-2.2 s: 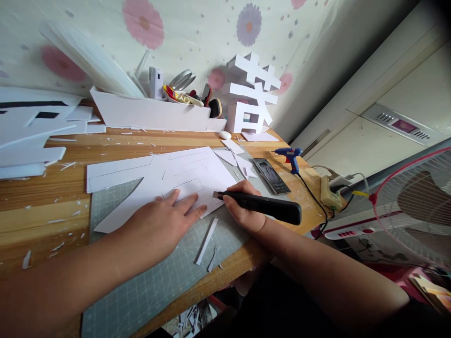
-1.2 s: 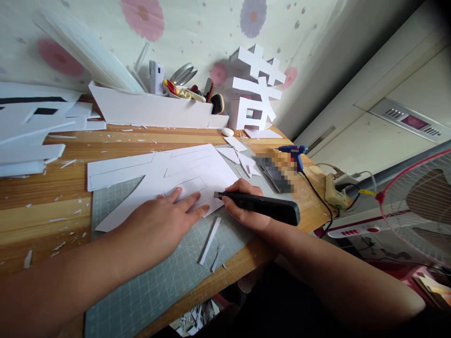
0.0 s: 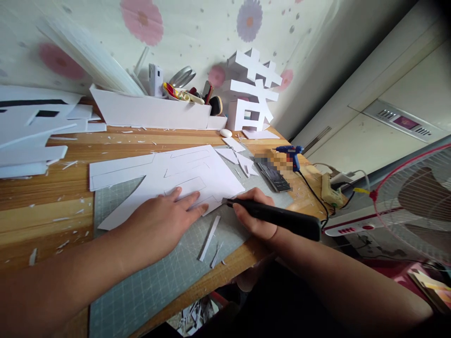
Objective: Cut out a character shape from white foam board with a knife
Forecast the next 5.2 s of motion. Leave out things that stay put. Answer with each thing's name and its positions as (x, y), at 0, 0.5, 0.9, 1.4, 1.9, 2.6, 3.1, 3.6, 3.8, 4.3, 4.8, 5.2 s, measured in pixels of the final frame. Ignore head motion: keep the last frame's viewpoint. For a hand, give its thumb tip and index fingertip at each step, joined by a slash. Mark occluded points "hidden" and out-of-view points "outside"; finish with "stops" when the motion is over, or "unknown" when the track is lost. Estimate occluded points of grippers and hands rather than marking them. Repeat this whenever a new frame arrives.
black utility knife: (273, 216) (261, 206) (260, 205) (259, 205) (268, 215) (273, 201) (298, 175) (300, 167) (298, 167) (296, 168) (258, 195) (249, 177)
left hand: (174, 215)/(204, 207) (174, 215)/(204, 207) (175, 216)/(205, 208) (175, 215)/(204, 207) (178, 216)/(204, 206) (191, 217)/(195, 203) (176, 229)/(187, 203) (187, 215)/(190, 205) (184, 212)/(189, 204) (181, 211)/(190, 202) (183, 213)/(190, 205) (163, 221)/(186, 195)
right hand: (235, 205)/(238, 203) (224, 197)/(227, 194) (222, 198)/(226, 195) (223, 201)/(228, 200) (230, 208)/(234, 207) (232, 198)/(237, 198) (255, 164)/(263, 164) (259, 154)/(267, 155) (258, 155)/(266, 156) (253, 159)/(262, 158) (226, 182)/(221, 167) (213, 187)/(205, 181)

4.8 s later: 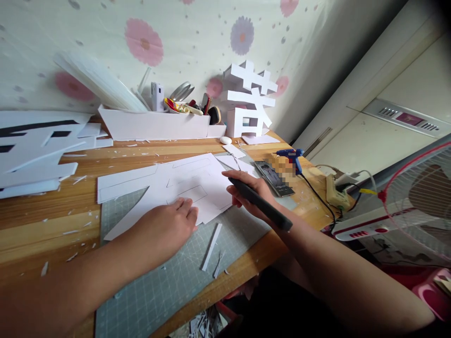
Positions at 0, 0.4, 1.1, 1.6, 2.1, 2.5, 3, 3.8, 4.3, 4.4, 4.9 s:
black utility knife: (259, 202) (247, 184) (217, 189) (218, 190) (223, 188) (227, 184) (236, 179) (242, 172) (235, 174) stops
left hand: (186, 222)/(193, 214) (166, 231)/(189, 204) (168, 239)/(182, 216) (169, 240)/(182, 217) (166, 242)/(188, 208) (167, 239)/(189, 204) (167, 239)/(188, 202) (166, 240)/(186, 203) (166, 237)/(187, 203) (167, 243)/(186, 204) (176, 238)/(188, 206)
right hand: (226, 190)/(221, 175) (212, 196)/(205, 190) (179, 206)/(197, 206) (178, 208)/(195, 208) (186, 204)/(204, 204) (193, 201)/(209, 200) (205, 193)/(219, 194) (213, 189)/(229, 189) (205, 194)/(223, 193) stops

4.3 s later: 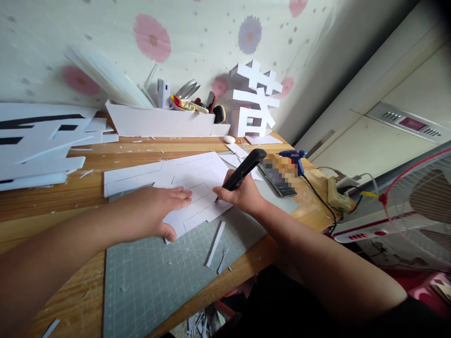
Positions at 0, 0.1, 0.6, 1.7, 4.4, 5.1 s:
black utility knife: (241, 173) (239, 175) (241, 173) (222, 215) (237, 236) (241, 254)
white foam board with character outline: (183, 184) (183, 184) (183, 184) (184, 180) (176, 171) (178, 166)
left hand: (170, 233)/(191, 200) (172, 238)/(190, 201) (180, 234)/(192, 203) (181, 215)/(195, 215) (174, 197)/(172, 195) (169, 193)/(153, 197)
right hand: (211, 191)/(228, 191) (210, 192)/(228, 192) (210, 190)/(228, 192) (202, 212)/(202, 192) (227, 229)/(222, 233) (232, 244)/(223, 245)

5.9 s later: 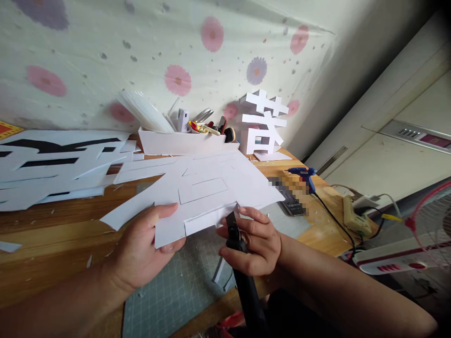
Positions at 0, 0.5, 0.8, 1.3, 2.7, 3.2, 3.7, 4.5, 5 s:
black utility knife: (243, 272) (239, 255) (233, 249) (228, 250) (225, 244) (218, 224) (220, 223) (212, 220) (209, 221)
white foam board with character outline: (192, 184) (187, 175) (188, 170) (187, 173) (176, 160) (191, 166) (197, 168) stops
notched foam offcut: (210, 219) (211, 209) (214, 208) hidden (214, 224) stops
left hand: (186, 209)/(175, 210) (183, 203)/(181, 195) (188, 209)/(188, 198) (192, 204)/(196, 194) (185, 190)/(180, 184) (182, 196)/(176, 209) (184, 200)/(184, 207) (186, 202)/(189, 210) (186, 201)/(183, 209)
right hand: (234, 252)/(225, 258) (227, 245)/(223, 247) (222, 238)/(218, 239) (218, 241)/(213, 241) (225, 244)/(222, 227) (219, 245)/(210, 232) (219, 235)/(207, 217) (202, 232)/(204, 217) (199, 237)/(202, 221)

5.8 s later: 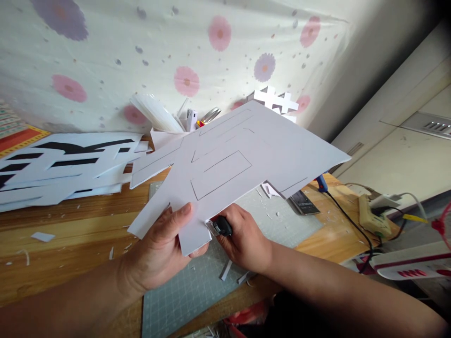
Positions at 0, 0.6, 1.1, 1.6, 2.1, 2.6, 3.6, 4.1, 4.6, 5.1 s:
black utility knife: (221, 226) (227, 219) (250, 199) (255, 191) (255, 191) (254, 191) (255, 188) (254, 193) (254, 194) (255, 188)
white foam board with character outline: (214, 161) (206, 162) (194, 159) (197, 168) (196, 171) (203, 167) (197, 169) (197, 170) (202, 169) (202, 169)
left hand: (196, 203)/(199, 208) (200, 205)/(200, 233) (203, 201)/(199, 190) (208, 211)/(203, 199) (204, 215)/(198, 242) (205, 209)/(197, 233) (211, 214)/(197, 249) (212, 214)/(199, 247) (210, 211)/(198, 239) (210, 213)/(199, 243)
right hand: (212, 229)/(209, 225) (226, 217)/(219, 214) (237, 202)/(241, 200) (243, 191)/(246, 195) (239, 190)/(246, 198) (240, 193)/(247, 199) (241, 186)/(246, 195) (236, 190)/(243, 198) (240, 192)/(247, 200) (240, 189)/(247, 197)

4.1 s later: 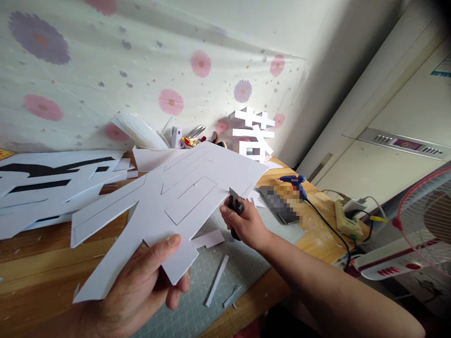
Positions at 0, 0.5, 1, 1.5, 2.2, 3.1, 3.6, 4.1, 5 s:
black utility knife: (236, 208) (236, 209) (237, 203) (226, 230) (256, 201) (228, 247) (258, 191) (248, 206) (262, 211)
white foam board with character outline: (176, 191) (182, 189) (182, 190) (158, 177) (175, 169) (138, 171) (161, 188) (164, 218) (175, 214)
long narrow foam strip: (217, 280) (217, 280) (217, 280) (217, 280) (217, 280) (237, 227) (244, 210) hidden hidden
notched foam offcut: (208, 239) (208, 239) (208, 239) (208, 239) (208, 239) (205, 261) (241, 204) hidden hidden
left hand: (190, 235)/(178, 272) (188, 233)/(177, 263) (188, 234)/(178, 268) (186, 223)/(183, 220) (182, 218)/(176, 232) (146, 196)/(138, 190) (159, 207)/(155, 200) (154, 248)/(140, 248) (151, 248)/(151, 235)
right hand: (218, 206)/(226, 214) (222, 209)/(230, 215) (222, 205)/(230, 213) (216, 231)/(218, 232) (239, 193)/(244, 192) (209, 270)/(205, 249) (250, 192)/(251, 191) (237, 205)/(237, 202) (248, 198)/(243, 184)

